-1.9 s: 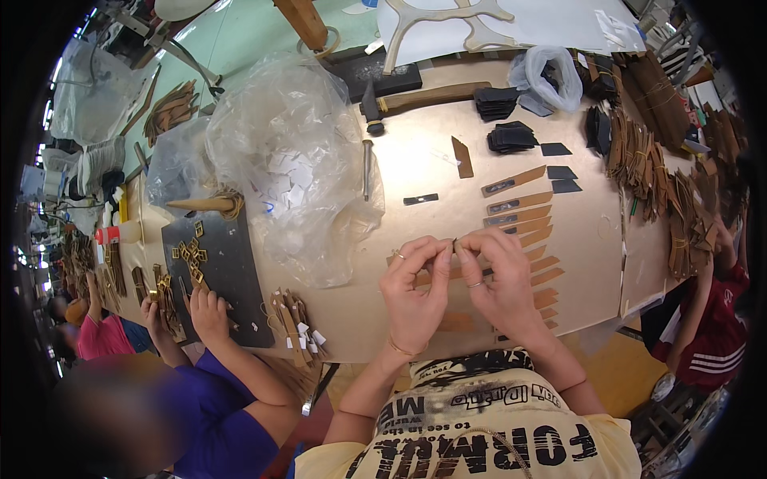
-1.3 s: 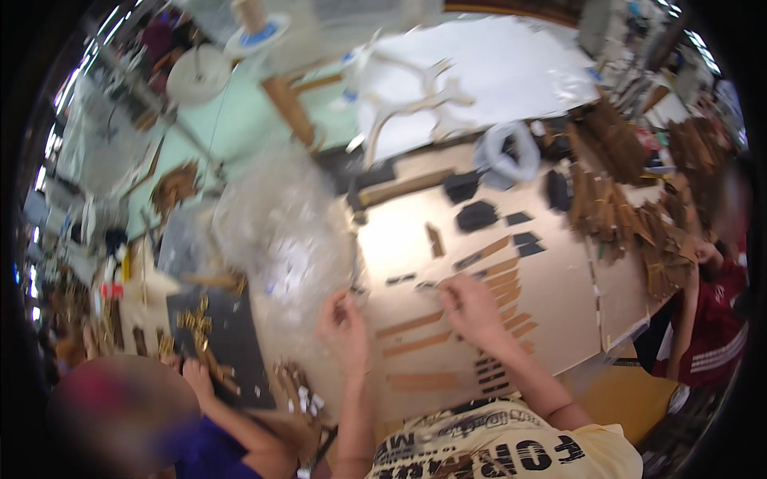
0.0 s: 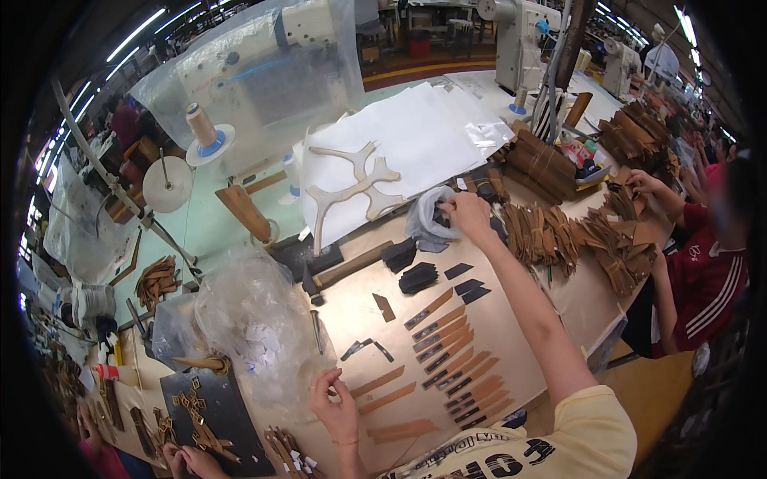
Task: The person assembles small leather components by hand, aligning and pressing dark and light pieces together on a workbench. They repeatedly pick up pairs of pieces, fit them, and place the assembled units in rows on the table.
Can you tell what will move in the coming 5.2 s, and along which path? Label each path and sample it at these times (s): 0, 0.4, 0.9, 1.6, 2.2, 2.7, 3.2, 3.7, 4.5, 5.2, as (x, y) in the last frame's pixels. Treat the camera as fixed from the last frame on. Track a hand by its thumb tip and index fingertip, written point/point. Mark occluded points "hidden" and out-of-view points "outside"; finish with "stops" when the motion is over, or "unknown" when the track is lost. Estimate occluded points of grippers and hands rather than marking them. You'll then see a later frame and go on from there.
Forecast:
small black strip: hidden hidden hidden hidden (349, 341) (339, 349) (335, 353) (351, 352) (354, 347) (357, 361)
left hand: (334, 381)/(338, 372) (335, 384)/(338, 375) (338, 383)/(341, 375) (349, 380)/(350, 370) (357, 350)/(359, 343) (348, 352)/(353, 355) (347, 354)/(352, 354) (355, 358)/(357, 353) (356, 361)/(352, 349) (355, 374)/(347, 363)
right hand: (440, 209)/(452, 210) (445, 210)/(459, 214) (440, 226)/(445, 215) (450, 216)/(452, 217) (372, 336)/(374, 331) (354, 347)/(355, 343) (357, 335)/(354, 318) (356, 348)/(355, 342) (364, 355)/(360, 349) (372, 366)/(364, 357)

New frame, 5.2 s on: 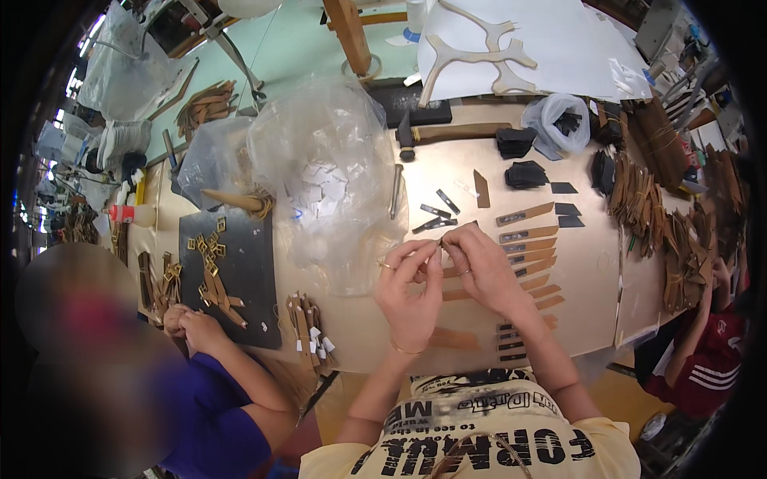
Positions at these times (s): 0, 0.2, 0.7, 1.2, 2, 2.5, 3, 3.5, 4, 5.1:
small black strip: (440, 242) (441, 252) (455, 263) (458, 264) (450, 281) (437, 289) (427, 279) (425, 279) (425, 279) (419, 278)
small black strip: hidden hidden (441, 250) (441, 250) (373, 229) (380, 231) stops
left hand: (433, 258)/(431, 240) (438, 262)/(433, 247) (447, 277)/(450, 256) (448, 274)/(454, 254) (400, 257)/(388, 232) (425, 294)/(427, 287) (417, 283)/(415, 277) (415, 280)/(412, 277) (416, 280)/(412, 276) (411, 291)/(407, 277)
right hand: (451, 253)/(448, 240) (454, 257)/(451, 246) (461, 275)/(462, 265) (465, 270)/(466, 265) (477, 289)/(478, 287) (443, 296)/(446, 287) (439, 281)/(445, 282) stops

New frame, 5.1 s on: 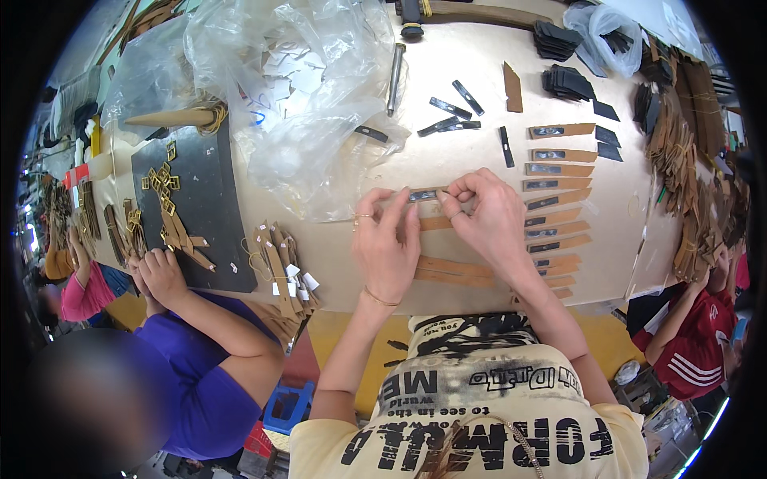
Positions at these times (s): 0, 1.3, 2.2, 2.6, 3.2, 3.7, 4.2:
left hand: (412, 211)/(407, 193) (419, 201)/(415, 200) (410, 204)/(404, 203) (406, 201)/(401, 201) (400, 224)/(414, 192) (401, 221)/(413, 190) (406, 216)/(408, 190)
right hand: (446, 196)/(456, 195) (446, 196)/(456, 196) (446, 198)/(453, 198) (447, 198)/(454, 199) (456, 194)/(470, 153) (463, 188)/(476, 163) (516, 161)/(525, 123)

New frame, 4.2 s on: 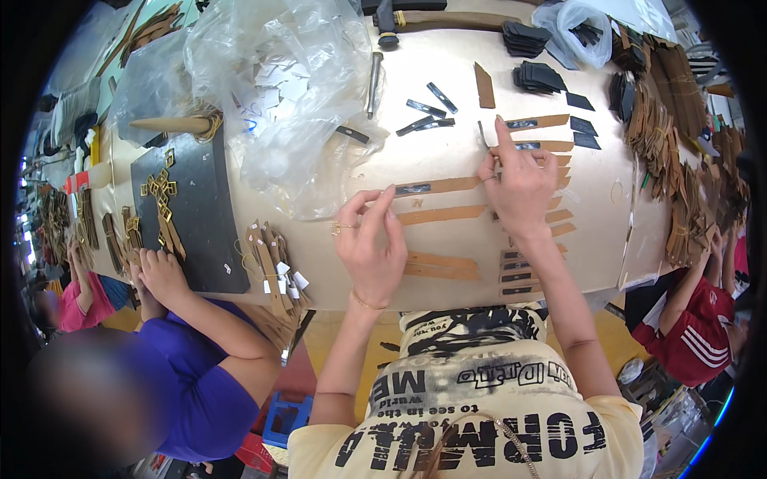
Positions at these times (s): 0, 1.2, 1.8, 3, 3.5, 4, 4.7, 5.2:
small black strip: (484, 139) (422, 232) (418, 220) stops
small black strip: (352, 134) (352, 134) (352, 134) (352, 134) (352, 134) (352, 134) (415, 260) (419, 267)
left hand: (389, 211)/(388, 185) (411, 237)/(409, 232) (405, 226)/(399, 224) (397, 244)/(402, 219) (402, 249)/(409, 224) (369, 226)/(373, 206) (418, 262)/(418, 248) (408, 265)/(408, 262)
right hand: (493, 156)/(498, 117) (435, 236)/(437, 231) (434, 223)/(442, 223) (433, 220)/(442, 220) (450, 218)/(465, 193) (393, 177)/(391, 163) (436, 268)/(427, 258) (435, 271)/(433, 256)

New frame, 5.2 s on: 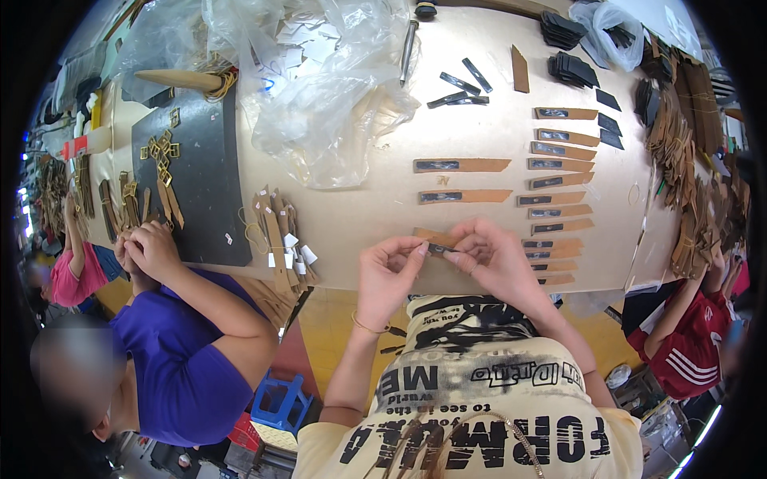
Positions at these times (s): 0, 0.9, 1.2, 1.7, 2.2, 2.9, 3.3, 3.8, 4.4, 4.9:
small black strip: (439, 249) (433, 237) (433, 237) (433, 239) (432, 237) (445, 220) (449, 219) (443, 207) stops
small black strip: (472, 101) (472, 101) (472, 101) (472, 101) (472, 101) (472, 101) (472, 101) (472, 101) (492, 224) (451, 272)
tan leather strap: (446, 238) (449, 241) (449, 241) (449, 242) (448, 241) (459, 223) (468, 220) (471, 205) stops
left hand: (425, 246)/(424, 243) (418, 236)/(413, 237) (418, 237)/(413, 237) (419, 238)/(414, 238) (405, 257)/(414, 234) (448, 262)/(451, 228) (450, 262)/(451, 227) (476, 249)/(456, 208) (467, 222)/(464, 195) (436, 274)/(435, 266)
right hand: (453, 255)/(451, 238) (451, 243)/(460, 220) (449, 241)/(464, 220) (450, 243)/(465, 220) (450, 240)/(460, 213) (465, 228)/(465, 184) (471, 229)/(479, 191) (501, 118)/(514, 106) (522, 228)/(521, 233) (465, 275)/(474, 268)

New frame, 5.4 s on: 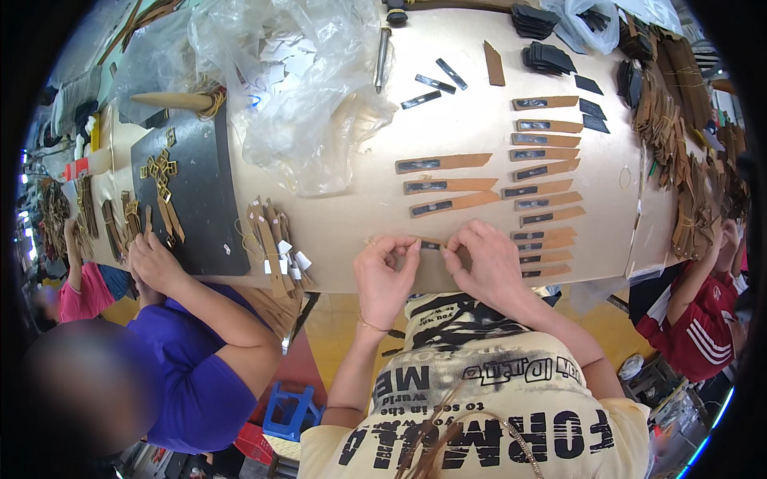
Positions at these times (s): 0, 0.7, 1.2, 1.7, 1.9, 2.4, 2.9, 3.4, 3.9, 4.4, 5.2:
tan leather strap with black strip: (545, 102) (545, 102) (545, 102) (545, 102) (545, 102) (545, 102) (536, 103) (531, 108) (536, 107) (543, 105) (511, 97)
left hand: (415, 245)/(412, 243) (415, 244)/(411, 241) (409, 246)/(404, 236) (406, 268)/(419, 242) (402, 268)/(415, 242) (404, 252)/(405, 233) (506, 131)/(516, 106) (502, 150)/(508, 117) (500, 152)/(511, 117) (505, 148)/(509, 118) (464, 99)/(463, 90)
right hand: (448, 253)/(458, 251) (447, 251)/(456, 250) (446, 251)/(455, 250) (459, 257)/(440, 243) (471, 266)/(452, 244) (574, 191)/(578, 184) (534, 105)/(538, 103) (533, 111)/(537, 107) (539, 111)/(543, 109) (529, 125)/(533, 120) (541, 134)/(543, 126)

